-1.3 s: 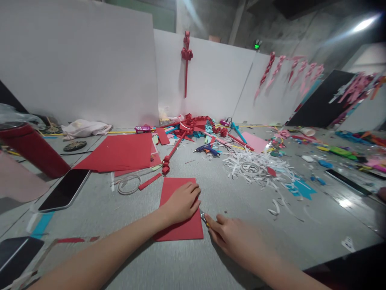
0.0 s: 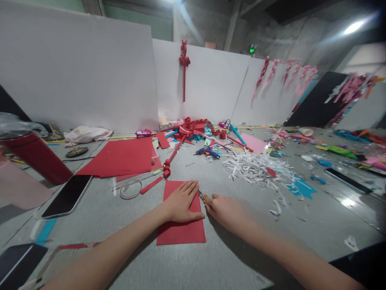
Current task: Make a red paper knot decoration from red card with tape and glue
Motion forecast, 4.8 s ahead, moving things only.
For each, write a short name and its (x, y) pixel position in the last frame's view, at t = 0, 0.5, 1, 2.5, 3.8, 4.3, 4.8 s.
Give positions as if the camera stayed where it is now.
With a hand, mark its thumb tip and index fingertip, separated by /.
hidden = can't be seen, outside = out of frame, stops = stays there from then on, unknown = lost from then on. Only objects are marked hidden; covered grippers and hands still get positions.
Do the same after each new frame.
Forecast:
small red card stack: (182, 211) (181, 211) (181, 212) (204, 165) (208, 202) (200, 204) (198, 213)
yellow utility knife: (206, 202) (204, 184) (216, 174) stops
left hand: (204, 219)/(201, 186) (204, 218)/(200, 185) (204, 213)/(202, 188) (187, 176)/(183, 176) (191, 178)/(196, 178) (194, 180)/(195, 187) (197, 183)/(199, 193)
right hand: (208, 204)/(206, 199) (205, 185)/(205, 183) (203, 183)/(199, 177) (224, 165)/(224, 168) (228, 175)/(226, 180) (212, 179)/(211, 182) (199, 185)/(200, 187)

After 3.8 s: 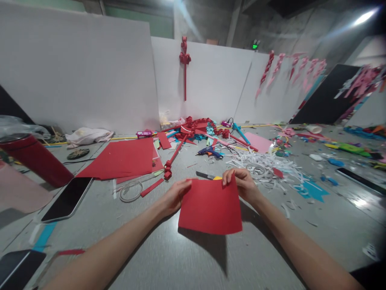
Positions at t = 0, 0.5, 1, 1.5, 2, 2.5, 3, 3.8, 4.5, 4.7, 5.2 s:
small red card stack: (210, 206) (202, 208) (200, 218) (201, 210) (201, 211) (198, 203) (202, 201) (205, 189) (201, 184) (198, 182) (196, 180)
left hand: (192, 181)/(198, 180) (196, 183)/(197, 190) (199, 186)/(201, 197) (199, 186)/(201, 192) (199, 187)/(202, 193) (192, 182)/(196, 186) (197, 185)/(200, 189) (197, 186)/(198, 195) (192, 182)/(193, 191) (190, 181)/(192, 188) (189, 180)/(191, 185)
right hand: (232, 178)/(230, 183) (215, 181)/(214, 185) (202, 187)/(202, 190) (208, 179)/(208, 181) (207, 181)/(209, 190) (208, 179)/(211, 191) (215, 175)/(213, 184) (215, 174)/(212, 183) (209, 180)/(209, 190) (207, 182)/(212, 193) (204, 186)/(208, 195)

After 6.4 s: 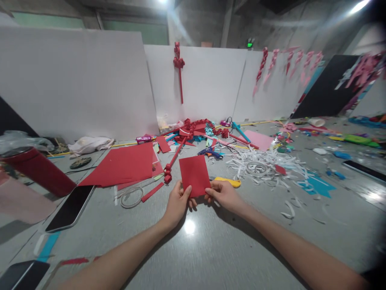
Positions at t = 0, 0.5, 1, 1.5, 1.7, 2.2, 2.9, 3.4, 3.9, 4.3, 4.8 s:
small red card stack: (195, 176) (202, 184) (207, 190) (205, 188) (188, 175) (178, 175) (178, 175) (180, 176) (183, 179) (186, 182) (185, 183)
yellow utility knife: (222, 180) (222, 180) (222, 180) (222, 180) (218, 180) (215, 179) (216, 188) (217, 188) (214, 196) (214, 199) (216, 199)
left hand: (192, 185)/(191, 186) (197, 191)/(199, 191) (200, 196)/(203, 197) (198, 193)/(199, 194) (187, 183)/(185, 186) (177, 180)/(176, 183) stops
right hand: (204, 189)/(204, 194) (212, 179)/(214, 191) (219, 172)/(218, 182) (223, 172)/(221, 181) (216, 181)/(217, 178) (216, 183)/(216, 181) (218, 192)/(218, 190) (218, 192)/(218, 189) (214, 200)/(208, 196) (212, 203)/(210, 201) (215, 203)/(212, 200)

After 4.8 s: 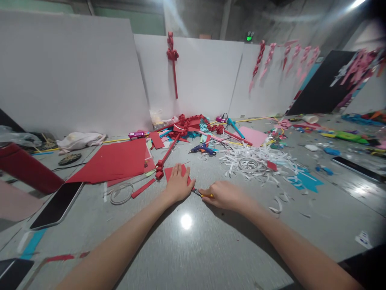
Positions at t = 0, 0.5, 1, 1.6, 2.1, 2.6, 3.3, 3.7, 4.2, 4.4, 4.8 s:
small red card stack: (177, 179) (178, 179) (178, 180) (170, 185) stops
yellow utility knife: (206, 195) (206, 194) (207, 191) (192, 198) (193, 194) (195, 193) (198, 193) (194, 193) (191, 190) (187, 183) (184, 181)
left hand: (194, 180)/(188, 167) (194, 179)/(187, 167) (189, 179)/(188, 168) (181, 187)/(183, 174) (182, 187)/(184, 174) unknown
right hand: (205, 199)/(203, 196) (206, 198)/(202, 194) (209, 195)/(202, 189) (196, 201)/(191, 197) (200, 198)/(191, 194) (202, 198)/(195, 194) (205, 197)/(199, 193) (200, 198)/(195, 194) (196, 193)/(193, 189) (192, 185)/(190, 181) (189, 182)/(189, 180)

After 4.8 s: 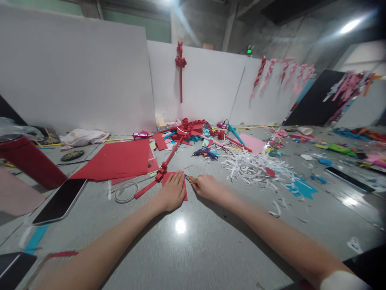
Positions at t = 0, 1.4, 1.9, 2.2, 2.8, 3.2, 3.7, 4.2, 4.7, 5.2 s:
small red card stack: (174, 186) (175, 185) (175, 185) (175, 185) (186, 175) (194, 177) (195, 179) (197, 174) (191, 176) (189, 178)
yellow utility knife: (193, 181) (209, 169) (215, 169) stops
left hand: (185, 189)/(185, 175) (180, 183)/(178, 177) (179, 183)/(179, 182) (179, 184)/(179, 181) (174, 172)/(172, 164) (180, 177)/(182, 176) (184, 178)/(186, 180) (182, 171)/(189, 175) (186, 177)/(186, 175) (184, 177)/(185, 178)
right hand: (193, 183)/(192, 182) (210, 171)/(212, 172) (187, 176)/(187, 175) (184, 177)/(185, 180) (196, 173)/(195, 177) (205, 174)/(203, 177) (209, 172)/(206, 179) (212, 168)/(210, 178) (209, 181)/(203, 171) (200, 192)/(190, 185)

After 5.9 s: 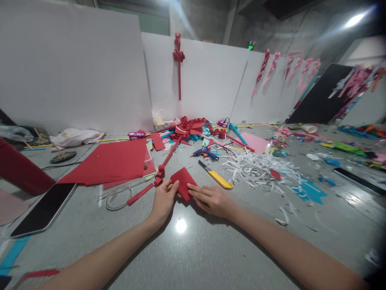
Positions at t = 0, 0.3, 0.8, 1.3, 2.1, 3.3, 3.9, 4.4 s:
small red card stack: (184, 184) (192, 192) (192, 193) (192, 192) (192, 191) (193, 191) stops
left hand: (181, 181)/(180, 187) (186, 189)/(188, 192) (185, 188)/(187, 190) (185, 189)/(188, 190) (187, 192)/(190, 196) (187, 192)/(191, 195) (191, 194)/(193, 200) (190, 193)/(192, 200)
right hand: (198, 200)/(188, 193) (201, 189)/(198, 177) (199, 190)/(198, 185) (200, 190)/(198, 178) (201, 189)/(197, 178) (201, 185)/(199, 188) (205, 180)/(207, 193) (203, 180)/(205, 194)

